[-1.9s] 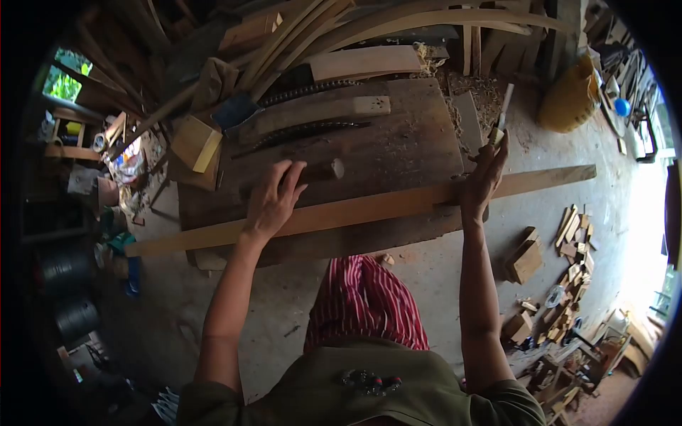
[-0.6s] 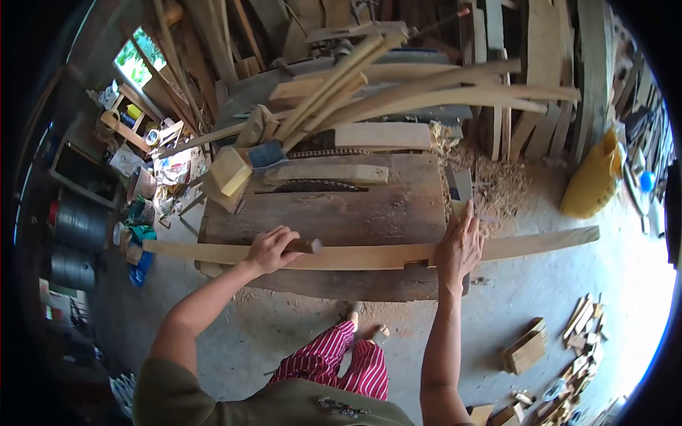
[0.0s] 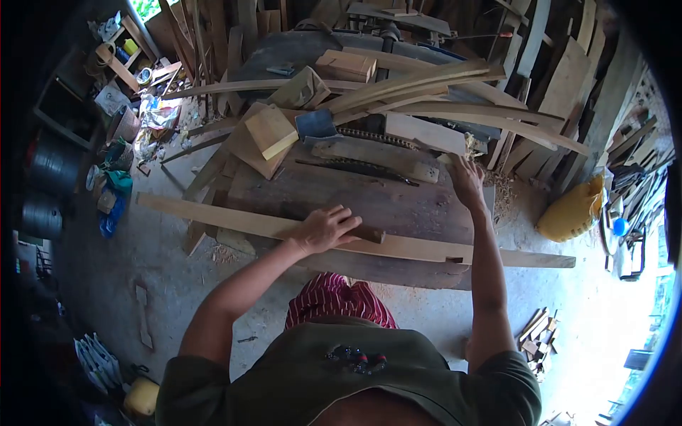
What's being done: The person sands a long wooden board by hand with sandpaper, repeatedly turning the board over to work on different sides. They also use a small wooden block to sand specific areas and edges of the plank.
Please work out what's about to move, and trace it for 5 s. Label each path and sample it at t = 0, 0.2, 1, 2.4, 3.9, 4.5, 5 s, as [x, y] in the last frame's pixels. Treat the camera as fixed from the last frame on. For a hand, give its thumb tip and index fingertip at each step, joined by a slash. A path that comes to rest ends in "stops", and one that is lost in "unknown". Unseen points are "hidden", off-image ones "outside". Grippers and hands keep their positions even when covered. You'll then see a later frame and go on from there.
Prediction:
long notched wooden board: [357, 242] [339, 238] [317, 236] [317, 236] [217, 215] [204, 215] [195, 213]
dark blue-black sandpaper: [315, 125] [315, 125] [315, 125] [304, 248] [290, 200] [232, 201] [205, 194]
wooden-handled cleaver: [332, 222] [337, 225] [364, 194] stops
chisel with pale yellow handle: [445, 160] [422, 158] [431, 164] [431, 164] hidden hidden hidden
left hand: [352, 239]/[357, 222] [356, 238]/[358, 221] [322, 206]/[319, 198] [277, 237]/[286, 226] [142, 193]/[147, 191] [145, 192]/[153, 191] [143, 190]/[153, 191]
right hand: [451, 168]/[452, 154] [435, 166]/[428, 153] [396, 187]/[393, 171] [310, 271]/[285, 255] [245, 219]/[247, 204] [196, 218]/[192, 203] [175, 213]/[171, 198]

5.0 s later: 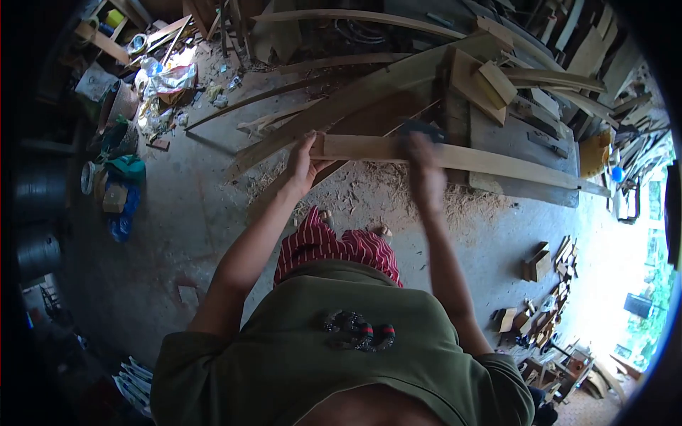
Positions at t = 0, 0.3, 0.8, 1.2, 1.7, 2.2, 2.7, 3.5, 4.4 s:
long notched wooden board: [458, 158] [456, 157] [470, 158] [472, 158] [482, 159] [479, 141] [504, 149] [497, 149] [495, 147]
dark blue-black sandpaper: [420, 135] [407, 129] [416, 132] [510, 159] [470, 147] [518, 156] [543, 152] [473, 135] [567, 158]
left hand: [311, 133]/[321, 134] [309, 131]/[326, 135] [313, 126]/[332, 133] [323, 120]/[336, 133] [325, 123]/[334, 137] [330, 89]/[339, 91] [354, 122]/[357, 116] [338, 108]/[347, 105] [321, 168]/[337, 168]
right hand: [411, 160]/[409, 139] [393, 160]/[389, 137] [402, 154]/[404, 138] [496, 158]/[501, 152] [463, 165]/[469, 157] [535, 159]/[526, 149] [539, 152]/[537, 152] [455, 148]/[460, 131] [560, 159]/[553, 160]

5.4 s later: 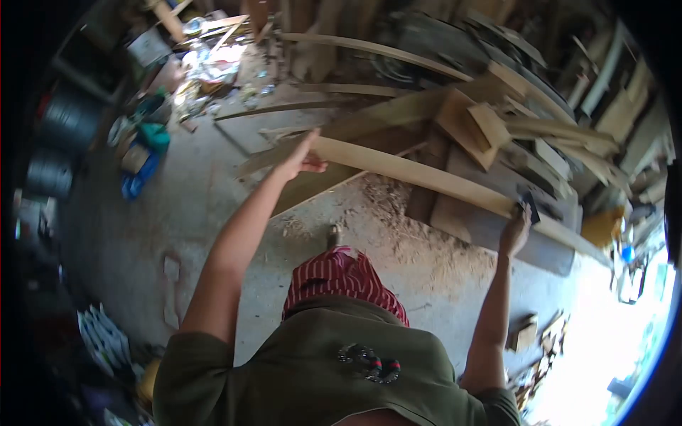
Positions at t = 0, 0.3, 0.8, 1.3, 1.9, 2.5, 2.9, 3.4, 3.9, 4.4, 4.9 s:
long notched wooden board: [458, 187] [467, 189] [460, 190] [464, 195] [447, 188] [457, 192] [472, 202] [472, 201] [474, 204] [457, 195] [472, 198]
dark blue-black sandpaper: [529, 208] [383, 155] [526, 202] [485, 183] [494, 193] [502, 192] [534, 224] [531, 228] [374, 157] [397, 155] [458, 178]
left hand: [315, 128]/[322, 151] [313, 128]/[321, 146] [317, 136]/[327, 144] [317, 135]/[327, 137] [311, 130]/[329, 135] [333, 124]/[332, 144] [322, 130]/[326, 142] [322, 130]/[328, 141] [313, 129]/[333, 139] [306, 130]/[330, 128] [309, 131]/[330, 127]
right hand: [518, 211]/[521, 203] [374, 181]/[375, 159] [513, 208]/[521, 198] [466, 200]/[475, 178] [478, 208]/[484, 189] [484, 205]/[493, 186] [527, 215]/[538, 214] [515, 229]/[525, 218] [368, 182]/[368, 158] [379, 176]/[384, 153] [438, 193]/[449, 171]

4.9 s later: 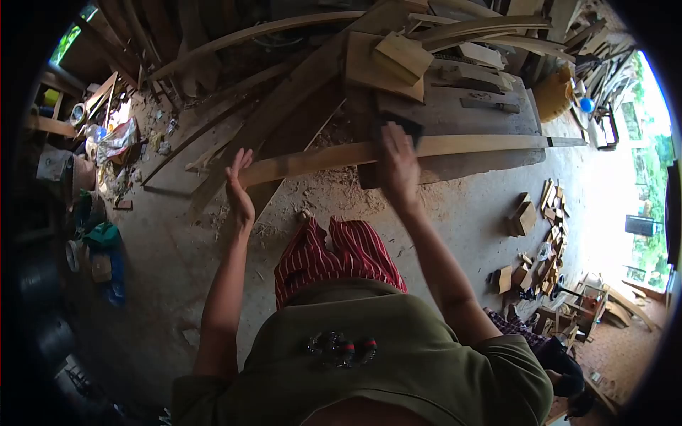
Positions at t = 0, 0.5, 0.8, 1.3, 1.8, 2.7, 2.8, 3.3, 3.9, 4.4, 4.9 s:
long notched wooden board: [424, 146] [420, 147] [432, 147] [404, 141] [411, 143] [430, 181] [431, 183] [431, 152] [434, 139] stops
dark blue-black sandpaper: [400, 130] [508, 132] [554, 147] [534, 122] [428, 134] [534, 123] [534, 122] [537, 124] stops
left hand: [224, 171]/[243, 148] [350, 166]/[342, 132] [390, 159]/[372, 134] [337, 132]/[319, 145] [334, 144]/[323, 148] [294, 149]/[295, 155] [294, 148]/[292, 155] [367, 114]/[362, 111] [495, 112]/[491, 100] [482, 98]/[479, 93] [487, 98]/[483, 98]
right hand: [385, 154]/[386, 127] [493, 138]/[499, 126] [552, 147]/[549, 142] [524, 130]/[527, 119] [433, 163]/[425, 143] [523, 128]/[530, 119] stops

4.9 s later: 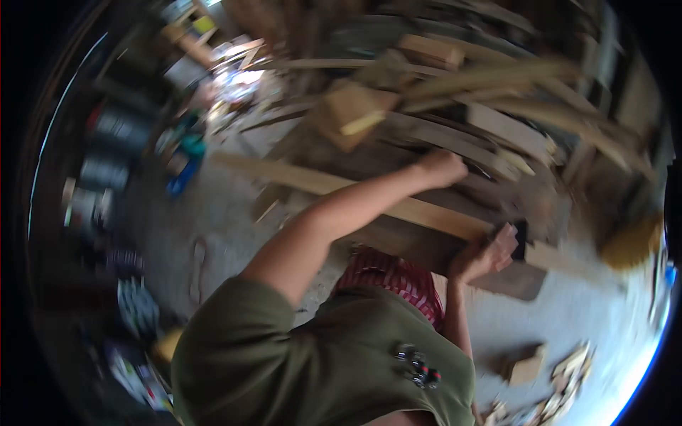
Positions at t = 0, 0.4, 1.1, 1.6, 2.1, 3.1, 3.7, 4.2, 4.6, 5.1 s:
long notched wooden board: [410, 210] [410, 210] [410, 210] [410, 210] [410, 210] [386, 201] [407, 201] [394, 207] [400, 206] [373, 195]
dark blue-black sandpaper: [513, 240] [512, 242] [513, 244] [511, 239] [511, 238] [485, 223] [485, 243] [464, 253] [294, 179] [381, 189]
left hand: [453, 174]/[450, 173] [453, 171]/[452, 170] [578, 228]/[594, 216] [471, 178]/[467, 175] [524, 204]/[535, 202] [243, 168]/[231, 175] [250, 149]/[259, 151] [236, 159]/[245, 151] [236, 159]/[253, 155] [232, 159]/[256, 154]
right hand: [482, 234]/[507, 225] [485, 235]/[509, 225] [480, 233]/[504, 225] [483, 237]/[505, 226] [485, 236]/[505, 225] [467, 235]/[471, 211] [461, 229]/[476, 213] [444, 244]/[456, 229] [288, 200]/[283, 184] [365, 205]/[363, 180]

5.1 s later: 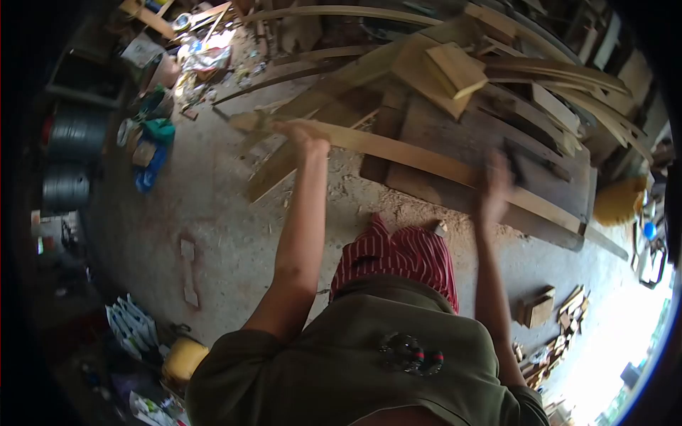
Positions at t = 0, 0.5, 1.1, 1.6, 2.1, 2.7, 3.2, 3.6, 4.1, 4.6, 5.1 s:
long notched wooden board: [426, 161] [460, 177] [504, 205] [475, 208] [480, 176] [529, 188] [533, 190] [522, 184] [514, 192] [506, 198] [462, 185]
dark blue-black sandpaper: [509, 164] [539, 203] [578, 233] [586, 270] [597, 249] [525, 176] [530, 179] [594, 221] [590, 227] [552, 200] [493, 167]
left hand: [270, 124]/[299, 116] [261, 141]/[298, 120] [269, 136]/[291, 126] [271, 133]/[296, 128] [268, 121]/[298, 110] [273, 131]/[293, 118] [310, 114]/[307, 125] [311, 115]/[310, 125] [308, 132]/[319, 128] [296, 148]/[318, 138] [296, 152]/[314, 141]
right hand: [485, 179]/[490, 153] [519, 209]/[526, 190] [561, 227]/[571, 216] [593, 277]/[596, 266] [606, 252]/[606, 242] [517, 201]/[524, 178] [519, 198]/[525, 177] [578, 212]/[585, 201] [574, 222]/[581, 211] [537, 217]/[540, 198] [494, 195]/[490, 173]

